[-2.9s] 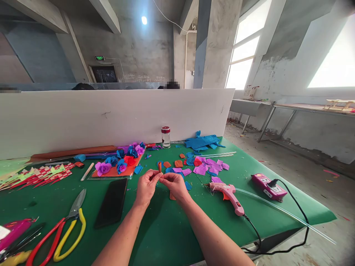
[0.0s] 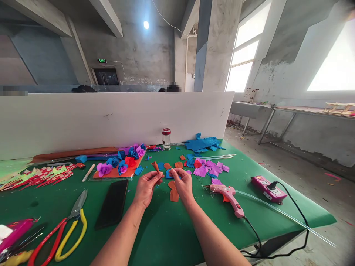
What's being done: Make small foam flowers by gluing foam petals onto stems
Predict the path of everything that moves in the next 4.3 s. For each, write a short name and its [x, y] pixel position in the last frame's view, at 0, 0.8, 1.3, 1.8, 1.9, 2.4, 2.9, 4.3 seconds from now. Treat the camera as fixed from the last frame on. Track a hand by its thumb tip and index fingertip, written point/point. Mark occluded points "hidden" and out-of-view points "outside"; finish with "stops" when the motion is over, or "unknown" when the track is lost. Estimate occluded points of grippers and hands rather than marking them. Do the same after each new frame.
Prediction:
small orange-red foam flower bud on a stem: [156, 168] [156, 164] [156, 163] [163, 168] [165, 171] [167, 172] [165, 173] [158, 168]
right hand: [172, 169]/[169, 174] [161, 180]/[161, 182] [164, 176]/[163, 179] [164, 176]/[165, 173] [163, 176]/[165, 177] [165, 175]/[165, 176] [164, 177]/[165, 174] [189, 165]/[183, 170]

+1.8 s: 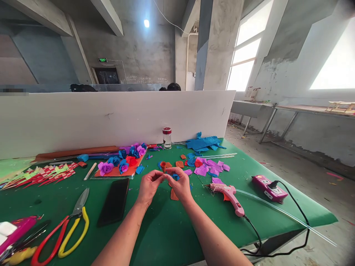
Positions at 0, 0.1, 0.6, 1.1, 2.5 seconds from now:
right hand: [165, 174]/[166, 172] [164, 175]/[166, 175] [165, 174]/[166, 175] [164, 175]/[165, 172] [189, 164]/[183, 168]

